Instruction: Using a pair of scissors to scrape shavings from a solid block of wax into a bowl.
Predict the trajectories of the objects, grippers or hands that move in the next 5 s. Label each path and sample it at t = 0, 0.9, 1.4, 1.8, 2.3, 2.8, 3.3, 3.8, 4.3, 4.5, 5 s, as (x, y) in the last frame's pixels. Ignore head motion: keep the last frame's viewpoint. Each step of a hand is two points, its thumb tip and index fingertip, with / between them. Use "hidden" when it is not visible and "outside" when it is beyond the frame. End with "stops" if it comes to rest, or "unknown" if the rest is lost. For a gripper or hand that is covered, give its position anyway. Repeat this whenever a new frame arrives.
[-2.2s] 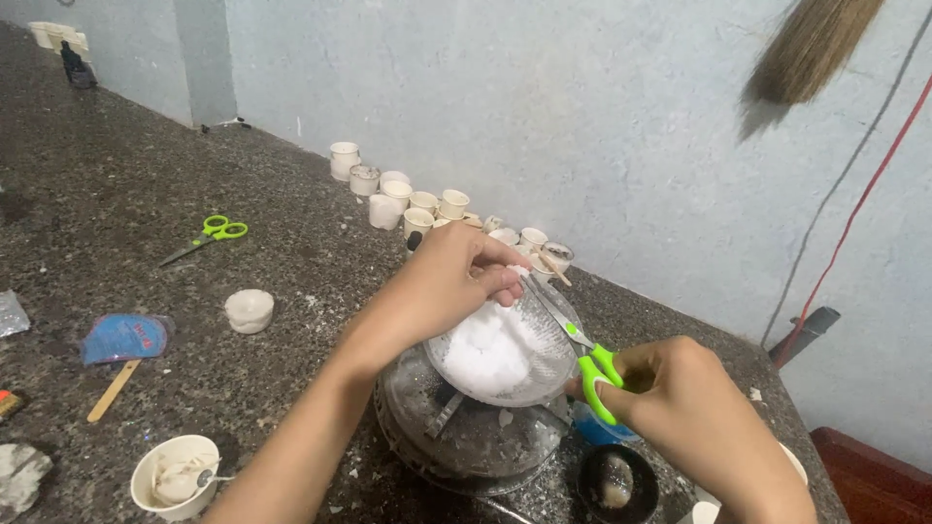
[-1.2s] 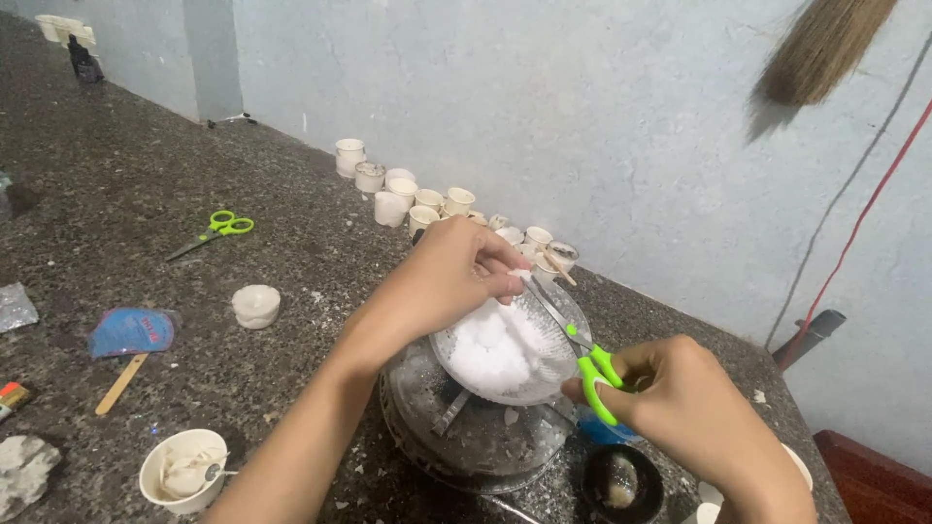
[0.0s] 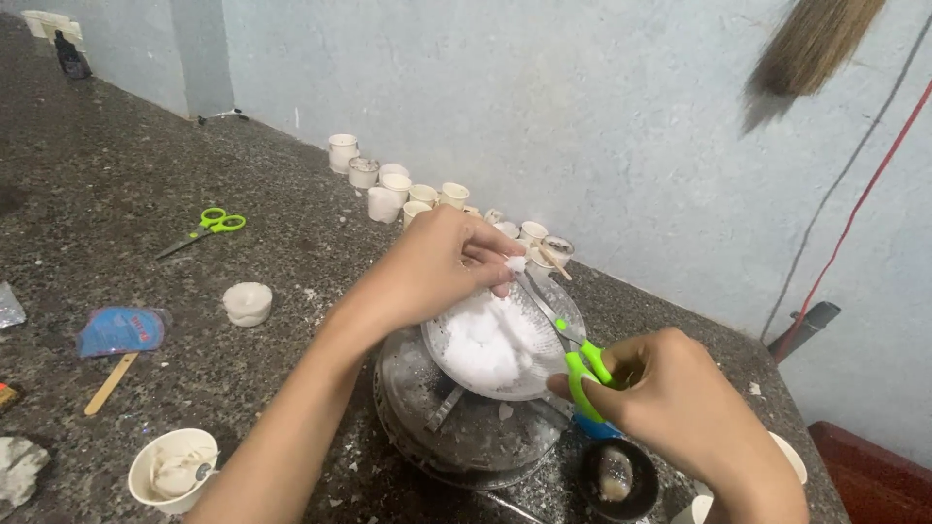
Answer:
green-handled scissors: (565, 332) (572, 329) (577, 328) (567, 327) (561, 341) (557, 342) (564, 341) (564, 341) (561, 344) stops
small white piece of wax: (515, 263) (511, 262) (519, 261) (513, 265) (505, 276) (499, 279) (510, 282) (510, 286) (505, 289) (501, 291) (497, 289)
left hand: (510, 275)/(525, 254) (508, 261)/(520, 257) (525, 273)/(532, 260) (518, 270)/(529, 260) (508, 285)/(525, 278) (497, 291)/(514, 279) (510, 289)/(531, 275) (506, 289)/(524, 285) (505, 291)/(516, 295) (501, 297)/(512, 297) (492, 293)/(508, 290)
right hand: (551, 383)/(629, 417) (567, 383)/(596, 411) (570, 382)/(605, 418) (560, 384)/(652, 400) (575, 386)/(627, 427) (557, 395)/(583, 433) (560, 395)/(639, 414) (574, 392)/(640, 418) (586, 397)/(640, 415) (578, 397)/(642, 412) (583, 402)/(631, 421)

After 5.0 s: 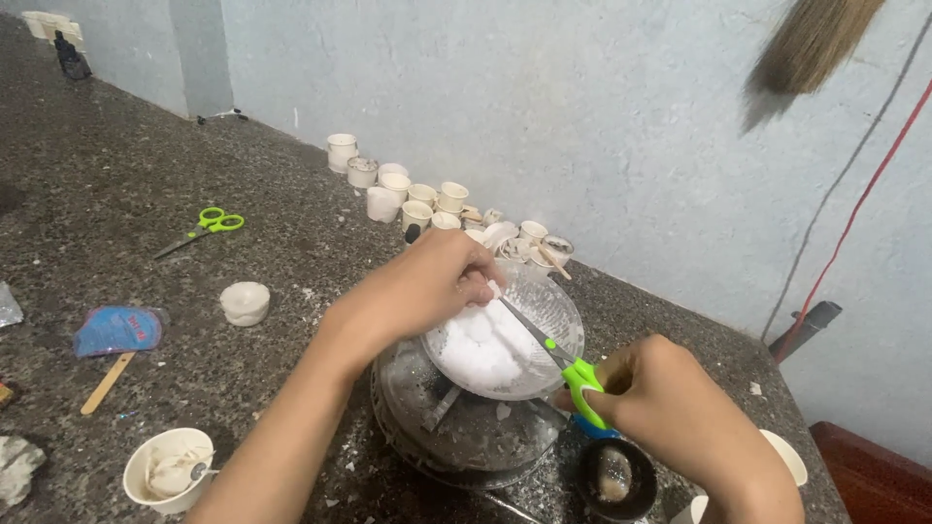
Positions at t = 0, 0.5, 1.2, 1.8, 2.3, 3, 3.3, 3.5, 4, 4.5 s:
green-handled scissors: (555, 349) (559, 342) (559, 338) (550, 338) (549, 334) (547, 333) (546, 335) (541, 333) (554, 334) (554, 333)
small white piece of wax: (494, 288) (505, 282) (499, 279) (496, 271) (496, 272) (495, 272) (492, 275) (490, 268) (496, 264) (499, 271)
left hand: (489, 293)/(505, 289) (500, 294)/(521, 280) (503, 291)/(515, 279) (490, 278)/(505, 268) (503, 287)/(509, 278) (501, 287)/(509, 273) (497, 287)/(506, 276) (491, 276)/(503, 270) (495, 270)/(509, 266) (506, 290)/(513, 273)
right hand: (581, 402)/(629, 422) (561, 392)/(626, 418) (570, 392)/(630, 415) (550, 390)/(611, 420) (557, 391)/(625, 402) (570, 388)/(634, 394) (573, 390)/(627, 401) (548, 378)/(620, 386) (560, 388)/(610, 420) (567, 386)/(634, 408)

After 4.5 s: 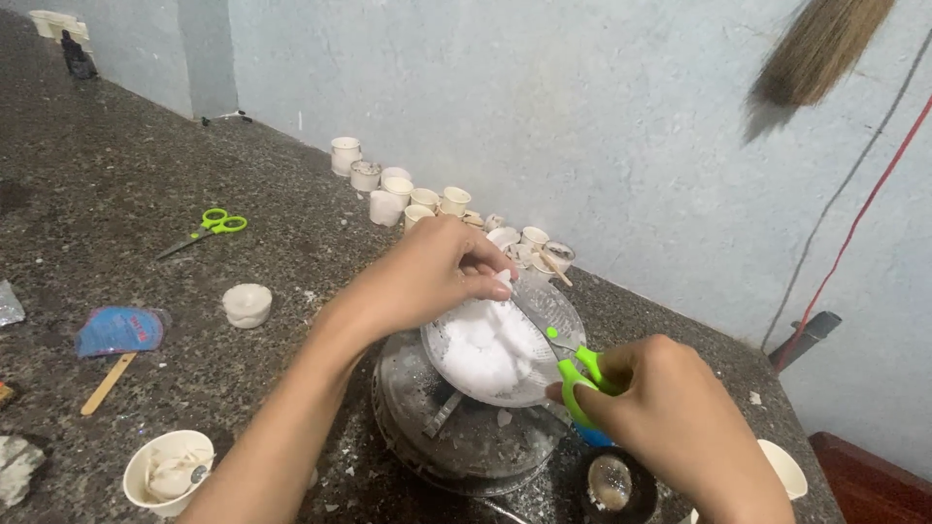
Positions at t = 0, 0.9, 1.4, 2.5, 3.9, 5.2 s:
small white piece of wax: (502, 278) (494, 264) (499, 264) (502, 245) (504, 258) (512, 272)
left hand: (509, 297)/(516, 279) (492, 268)/(506, 266) (504, 276)/(511, 270) (494, 243)/(522, 235) (511, 257)/(526, 253) (520, 276)/(519, 279)
right hand: (569, 393)/(636, 416) (563, 389)/(616, 429) (557, 388)/(610, 428) (558, 380)/(571, 395) (583, 384)/(563, 396) (581, 389)/(618, 427)

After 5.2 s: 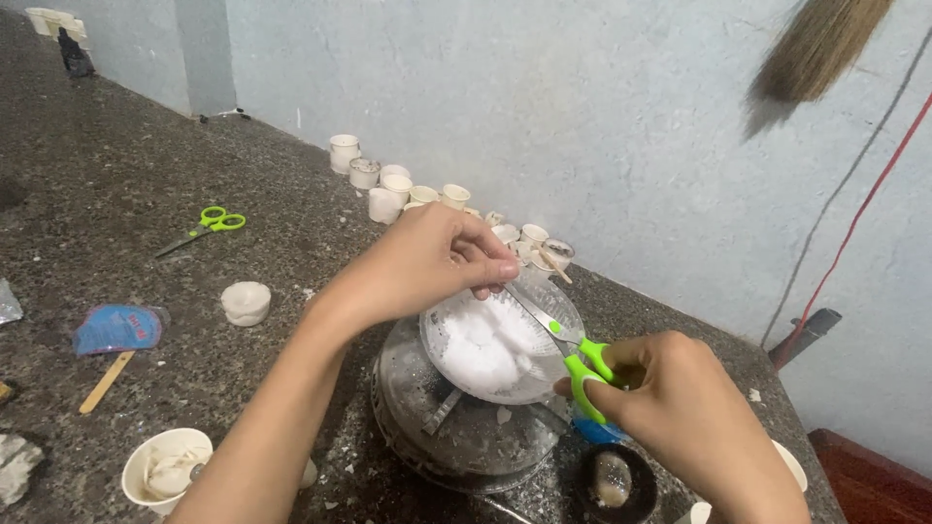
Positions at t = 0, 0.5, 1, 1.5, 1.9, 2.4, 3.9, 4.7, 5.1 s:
left hand: (519, 273)/(518, 275) (508, 291)/(523, 275) (501, 274)/(512, 265) (506, 263)/(518, 253) (508, 268)/(515, 268) (516, 272)/(522, 263) stops
right hand: (581, 386)/(617, 424) (594, 395)/(620, 426) (585, 381)/(589, 416) (572, 387)/(592, 420) (575, 382)/(608, 421) (571, 388)/(575, 416) (571, 379)/(590, 411) (575, 384)/(582, 413) (570, 377)/(590, 417)

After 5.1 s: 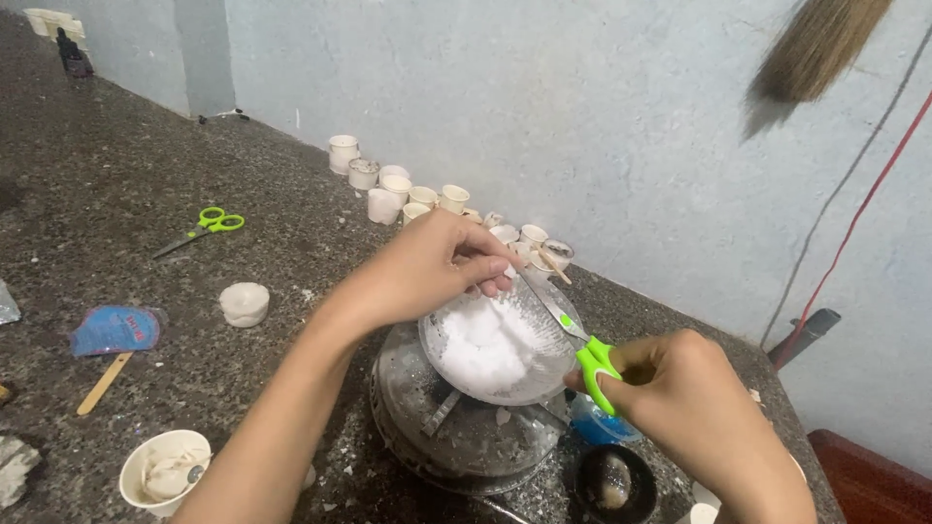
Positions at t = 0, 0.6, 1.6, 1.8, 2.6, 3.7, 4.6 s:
left hand: (509, 270)/(522, 267) (506, 263)/(524, 248) (506, 267)/(523, 258) (503, 261)/(519, 250) (517, 270)/(533, 251) (514, 269)/(529, 254) (508, 268)/(526, 252)
right hand: (569, 378)/(589, 417) (568, 380)/(581, 405) (575, 386)/(591, 427) (576, 393)/(573, 411) (580, 380)/(588, 416) (574, 383)/(580, 408) (581, 376)/(565, 392)

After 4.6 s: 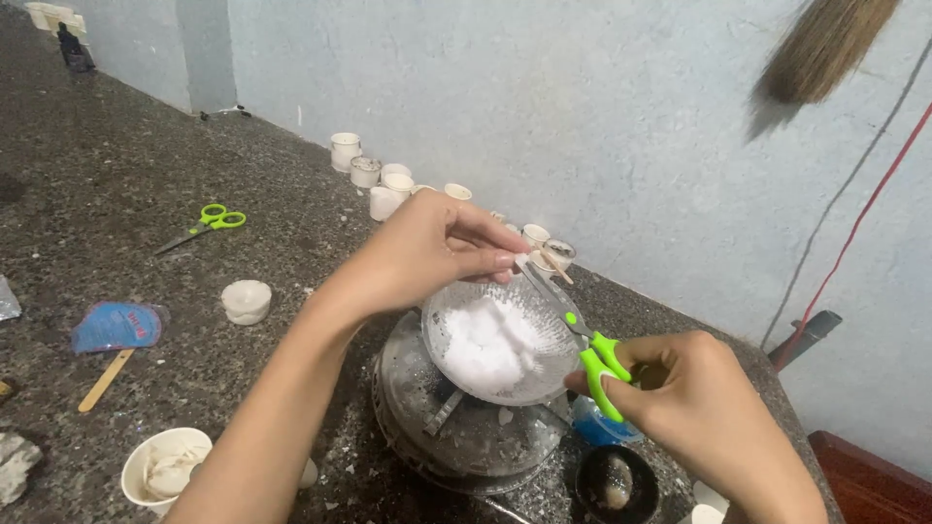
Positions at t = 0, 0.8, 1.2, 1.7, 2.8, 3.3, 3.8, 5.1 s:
green-handled scissors: (577, 326) (585, 322) (582, 325) (570, 333) (568, 332) (570, 338) stops
small white piece of wax: (521, 259) (535, 258) (531, 261) (509, 266) (521, 273) (529, 294) hidden hidden
left hand: (512, 267)/(530, 251) (533, 277)/(541, 245) (529, 275)/(541, 253) (510, 272)/(522, 263) (521, 289)/(531, 271) (527, 307)/(535, 292) (527, 326)/(542, 308) (508, 303)/(524, 302)
right hand: (584, 377)/(569, 392) (578, 372)/(592, 411) (586, 368)/(569, 389) (582, 386)/(568, 405) (568, 383)/(589, 419) (565, 392)/(583, 420) (575, 396)/(588, 431) (578, 397)/(573, 423)

